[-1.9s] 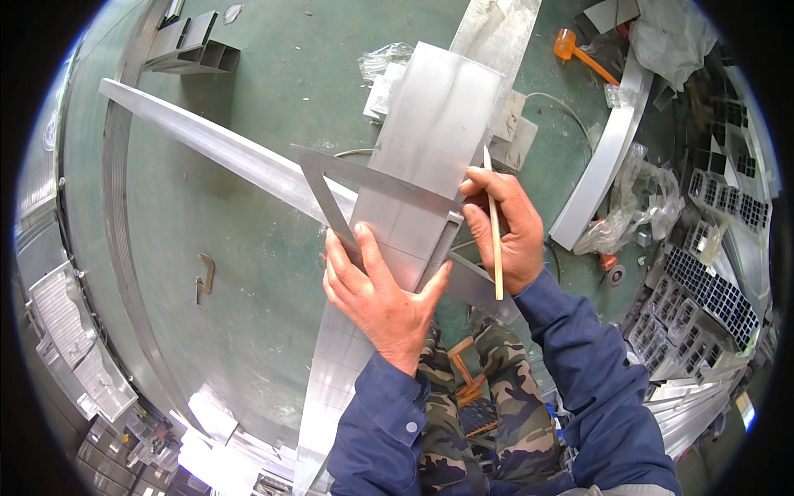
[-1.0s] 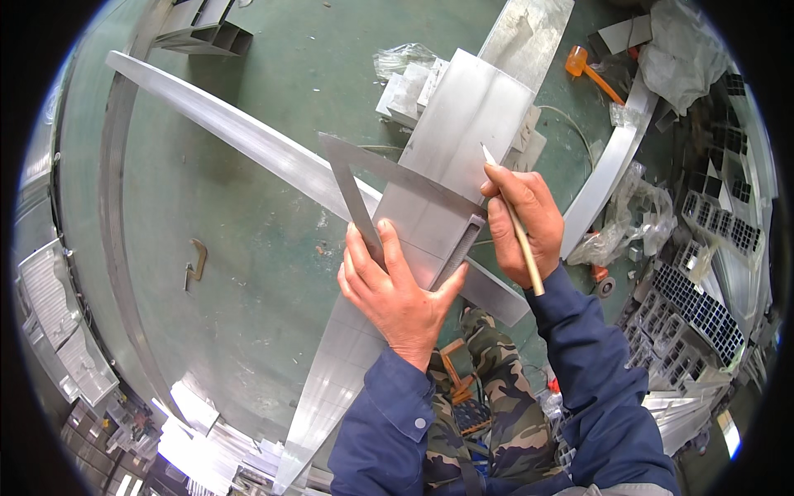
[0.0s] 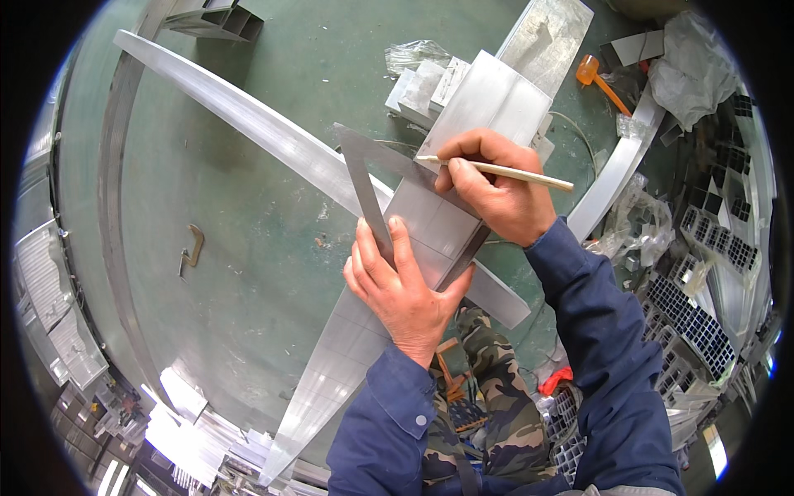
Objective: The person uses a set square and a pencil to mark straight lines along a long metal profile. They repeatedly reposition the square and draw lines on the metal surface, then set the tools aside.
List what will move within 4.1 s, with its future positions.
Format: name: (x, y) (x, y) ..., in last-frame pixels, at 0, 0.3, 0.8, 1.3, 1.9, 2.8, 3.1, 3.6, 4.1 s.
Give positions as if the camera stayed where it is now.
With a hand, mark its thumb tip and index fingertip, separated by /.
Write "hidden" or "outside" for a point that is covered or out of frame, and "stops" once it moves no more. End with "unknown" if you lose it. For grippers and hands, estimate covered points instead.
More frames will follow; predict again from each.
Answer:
metal triangular set square: (406, 203) (405, 203) (405, 205) (405, 205) (405, 205) (412, 208) (422, 185) (431, 162) (432, 161)
pale wooden pencil: (494, 171) (511, 162) (505, 174) (490, 177) (515, 197) (530, 233) (538, 215) (543, 198) (547, 197)
left hand: (462, 259)/(397, 217) (460, 262)/(394, 217) (460, 260)/(394, 218) (457, 259)/(394, 217) (457, 259)/(393, 216) (463, 263)/(390, 214) (477, 241)/(403, 185) (481, 223)/(414, 163) (490, 222)/(418, 164)
right hand: (453, 165)/(439, 157) (473, 150)/(459, 140) (462, 167)/(449, 157) (451, 168)/(438, 161) (475, 187)/(470, 181) (495, 223)/(511, 194) (497, 199)/(515, 176) (503, 181)/(513, 153) (507, 179)/(515, 154)

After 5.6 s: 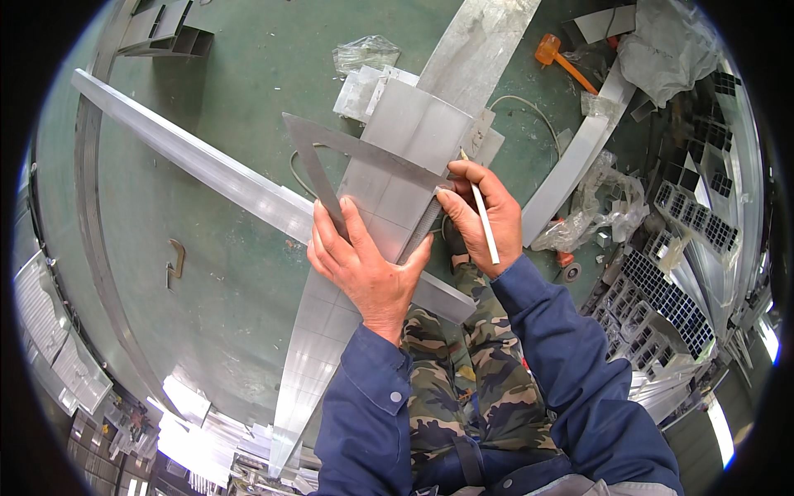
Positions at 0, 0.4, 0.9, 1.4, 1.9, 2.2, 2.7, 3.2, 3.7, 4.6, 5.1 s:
metal triangular set square: (363, 187) (363, 187) (362, 187) (363, 188) (358, 182) (358, 181) (356, 181) (356, 181) (361, 181) (272, 290) (358, 422)
pale wooden pencil: (481, 207) (482, 207) (481, 207) (523, 193) (442, 147) (434, 154) (426, 170) (469, 181) (522, 217) (553, 300) (557, 332)
left hand: (420, 236)/(347, 196) (419, 238)/(346, 197) (419, 238)/(346, 197) (420, 235)/(345, 196) (420, 229)/(346, 190) (419, 227)/(345, 192) (420, 226)/(344, 193) (421, 227)/(343, 194) (421, 227)/(342, 191) (322, 344)/(310, 317) (387, 450)/(383, 435)
right hand: (437, 198)/(446, 166) (437, 198)/(447, 166) (438, 198)/(447, 166) (491, 170)/(490, 139) (391, 142)/(387, 131) (388, 147)/(384, 136) (381, 155)/(383, 146) (424, 167)/(425, 160) (486, 208)/(486, 200) (523, 304)/(521, 290) (540, 344)/(538, 331)

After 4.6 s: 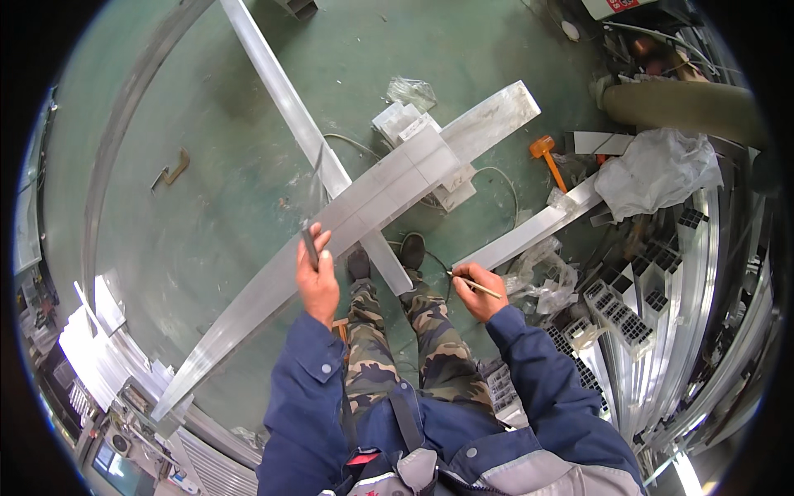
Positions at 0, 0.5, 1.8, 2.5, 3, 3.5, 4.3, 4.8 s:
metal triangular set square: (311, 205) (296, 368) outside outside outside outside outside outside
pale wooden pencil: (474, 285) (470, 320) (307, 393) (276, 453) (307, 478) (346, 465) (326, 486) (306, 485)
left hand: (323, 254)/(325, 233) (321, 366)/(323, 352) (274, 439)/(276, 425) (276, 463)/(284, 446) (297, 468)/(299, 459) (338, 469)/(340, 459) (335, 489)/(331, 488) outside
right hand: (455, 281)/(456, 273) (456, 324)/(457, 317) (321, 406)/(329, 394) (290, 454)/(287, 443) (308, 480)/(306, 475) (337, 461)/(333, 456) (333, 487)/(329, 480) (312, 485)/(307, 478)

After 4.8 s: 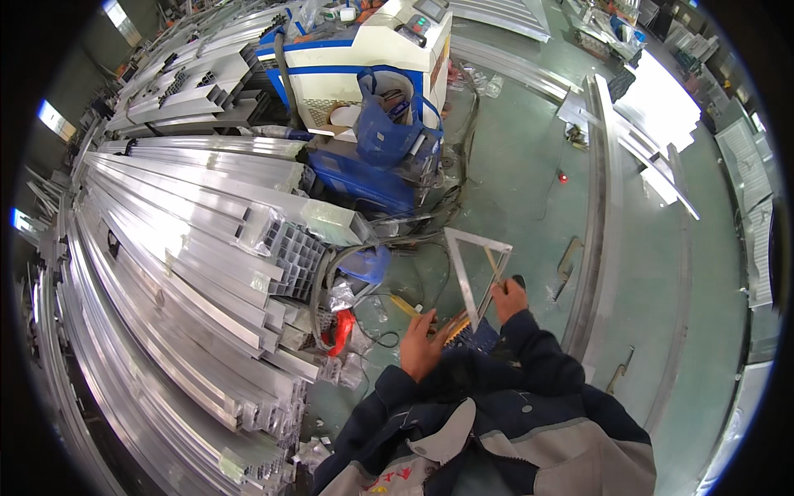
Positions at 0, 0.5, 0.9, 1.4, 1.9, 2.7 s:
metal triangular set square: (476, 267) (461, 156) (440, 166) (420, 157) stops
pale wooden pencil: (494, 267) (465, 180) (437, 185) (425, 180) (429, 177) hidden
left hand: (445, 333)/(433, 311) (424, 306)/(412, 301) (452, 282)/(440, 281) (449, 265)/(438, 264) (442, 279)/(433, 279) (435, 291)/(426, 291)
right hand: (491, 284)/(497, 290) (462, 190)/(469, 198) (436, 192)/(439, 199) (424, 188)/(425, 193) (435, 184)/(439, 179) (413, 179)/(417, 178)

